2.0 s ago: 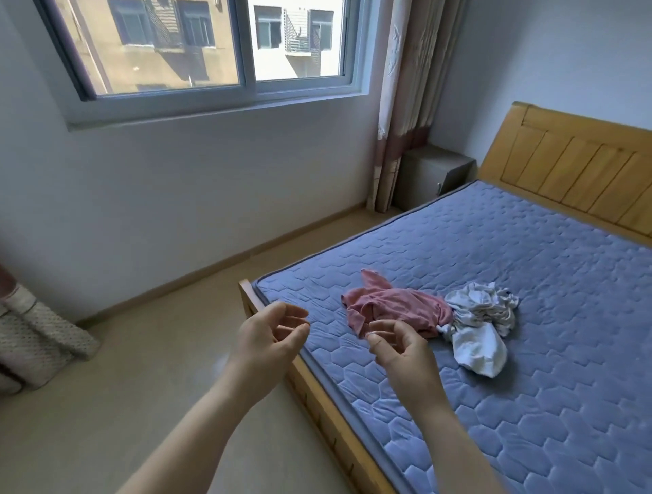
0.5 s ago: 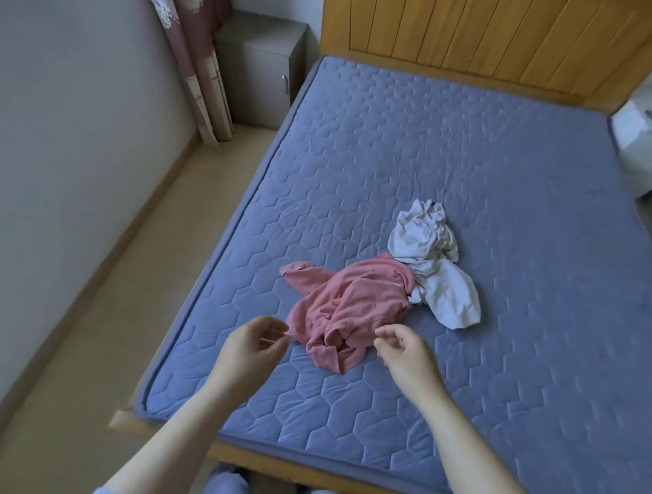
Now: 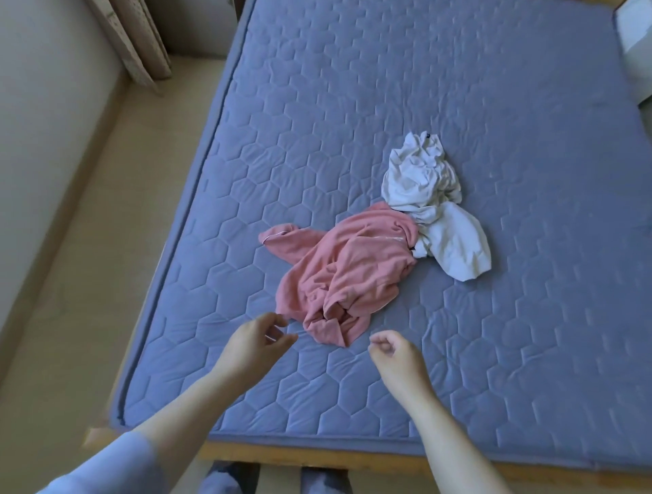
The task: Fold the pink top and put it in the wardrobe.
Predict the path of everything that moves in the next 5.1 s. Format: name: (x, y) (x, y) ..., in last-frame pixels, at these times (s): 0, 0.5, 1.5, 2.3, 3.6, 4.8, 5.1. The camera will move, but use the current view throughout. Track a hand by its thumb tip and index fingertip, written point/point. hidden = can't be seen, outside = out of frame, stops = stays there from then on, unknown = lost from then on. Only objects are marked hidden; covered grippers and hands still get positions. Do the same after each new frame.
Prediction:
pink button-up top: (344, 269) (344, 269) (346, 272) (340, 274) (349, 73) outside (275, 10)
left hand: (294, 334)/(287, 327) (317, 338)/(312, 328) (321, 338)/(296, 336) (358, 335)/(345, 289) unknown
right hand: (371, 346)/(368, 342) (371, 336)/(370, 326) (368, 335)/(363, 327) (372, 288)/(367, 296) unknown

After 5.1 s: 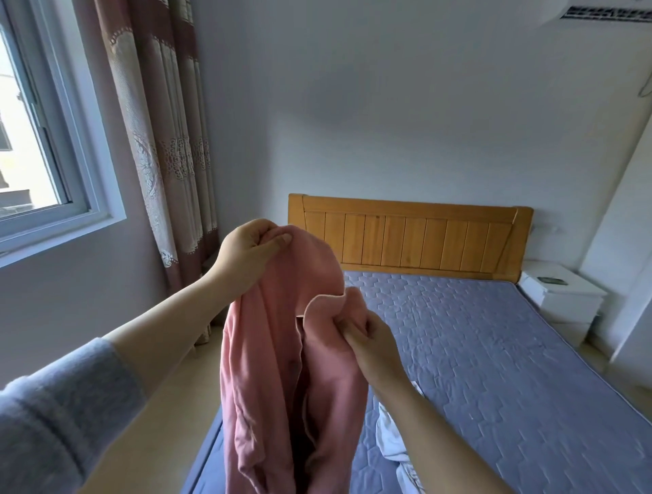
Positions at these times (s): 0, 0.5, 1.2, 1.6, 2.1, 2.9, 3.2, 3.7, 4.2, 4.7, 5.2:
pink button-up top: (290, 367) (304, 392) (338, 429) (360, 478) outside outside outside outside outside outside outside
left hand: (285, 235)/(279, 245) (278, 272)/(271, 279) (285, 328)/(262, 335) (264, 341)/(265, 342) outside outside (259, 490)/outside (278, 442)/(265, 459) (283, 455)/(275, 465) (307, 449)/(298, 445) (315, 435)/(317, 429)
right hand: (336, 318)/(339, 329) (375, 337)/(352, 359) (411, 333)/(423, 338) (466, 392)/(485, 396) outside outside outside (386, 457)/(400, 470) (380, 465)/(383, 473) (352, 466)/(355, 455) (365, 444)/(364, 449)

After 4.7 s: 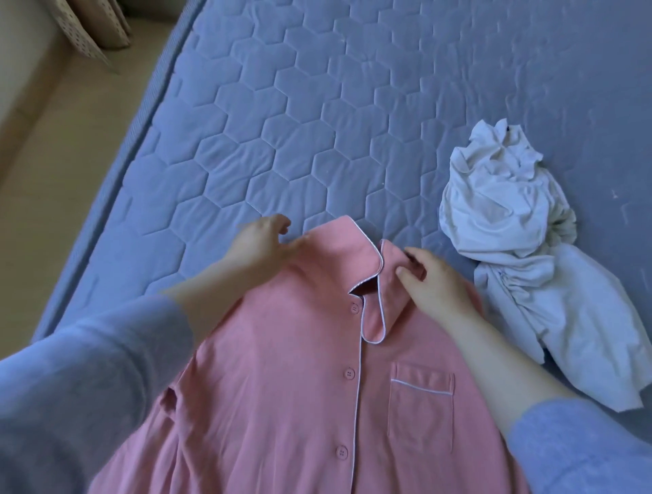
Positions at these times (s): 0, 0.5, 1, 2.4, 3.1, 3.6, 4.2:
pink button-up top: (326, 397) (342, 361) (343, 365) (327, 416) (295, 422) (272, 397) (280, 378)
left hand: (306, 237)/(287, 225) (323, 211)/(329, 201) (361, 252)/(347, 224) (208, 342)/(200, 322) (141, 418)/(114, 430) (67, 318)/(31, 344) (30, 339)/(41, 358)
right hand: (399, 269)/(403, 250) (429, 233)/(424, 241) (396, 258)/(417, 223) (314, 327)/(305, 318) (227, 294)/(216, 305) (198, 275)/(191, 270) (173, 354)/(187, 326)

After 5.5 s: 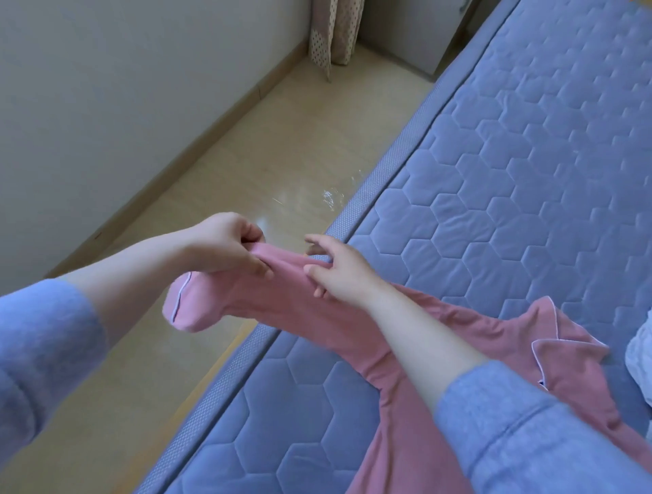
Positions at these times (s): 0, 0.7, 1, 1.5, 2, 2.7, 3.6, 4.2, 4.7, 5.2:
pink button-up top: (448, 407) (399, 387) (464, 397) (498, 434) outside outside (501, 478) outside (482, 488) outside
left hand: (271, 274)/(263, 264) (210, 211)/(220, 216) (209, 199)/(214, 205) (259, 185)/(262, 201) (536, 212)/(533, 228) outside (416, 380)/(392, 350) (382, 396)/(380, 407) (361, 382)/(358, 393) (372, 412)/(375, 409)
right hand: (307, 268)/(301, 242) (306, 246)/(305, 240) (367, 351)/(374, 348) (386, 346)/(382, 344) (521, 414)/(518, 407) outside (614, 493)/outside (472, 434)/(471, 407) (461, 357)/(477, 345) (459, 409)/(478, 381)

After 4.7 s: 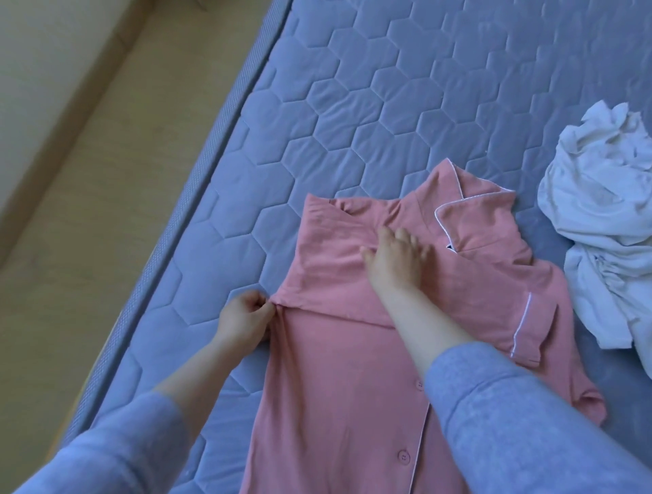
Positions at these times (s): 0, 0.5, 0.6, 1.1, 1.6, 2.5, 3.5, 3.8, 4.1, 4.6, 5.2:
pink button-up top: (402, 362) (415, 367) (414, 374) (416, 399) (434, 403) (470, 358) (477, 348) (481, 354) (494, 359) (553, 385) (592, 403)
crumpled white garment: (606, 224) (606, 224) (606, 224) (606, 224) (606, 224) (597, 231) (636, 232) stops
left hand: (268, 304)/(267, 315) (280, 328)/(284, 325) (281, 343)/(282, 338) (244, 378)/(245, 384) (363, 378)/(366, 382) (558, 288)/(551, 275) (550, 250)/(549, 248) (536, 250)/(538, 253) (530, 254)/(532, 253) outside/(649, 344) outside/(647, 322)
right hand: (366, 247)/(383, 231) (366, 296)/(382, 263) (362, 337)/(378, 304) (376, 400)/(393, 363) (511, 410)/(516, 384) (639, 308)/outside (611, 305)/(607, 310) (596, 315)/(580, 319) outside/(642, 372) outside outside

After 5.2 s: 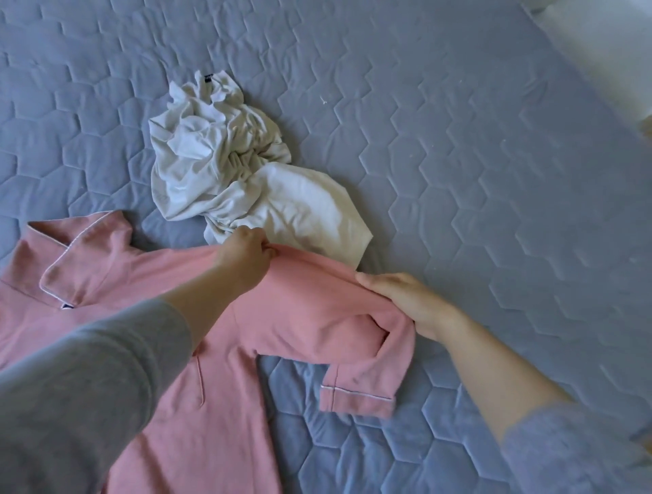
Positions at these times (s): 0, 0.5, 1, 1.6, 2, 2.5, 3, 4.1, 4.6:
pink button-up top: (173, 382) (204, 360) (238, 288) (352, 292) (337, 295) (114, 380) outside (85, 432) (59, 423)
left hand: (270, 248)/(261, 252) (290, 247)/(289, 251) (394, 271)/(395, 240) (435, 233)/(428, 234) (412, 242)/(413, 237) (283, 285)/(284, 288) outside outside outside
right hand: (354, 280)/(352, 295) (448, 253)/(449, 248) (440, 343)/(458, 283) (516, 239)/(532, 262) (515, 257)/(531, 277) (440, 217)/(467, 252) (99, 361)/(96, 389) (199, 297)/(204, 268) (188, 278)/(209, 280)

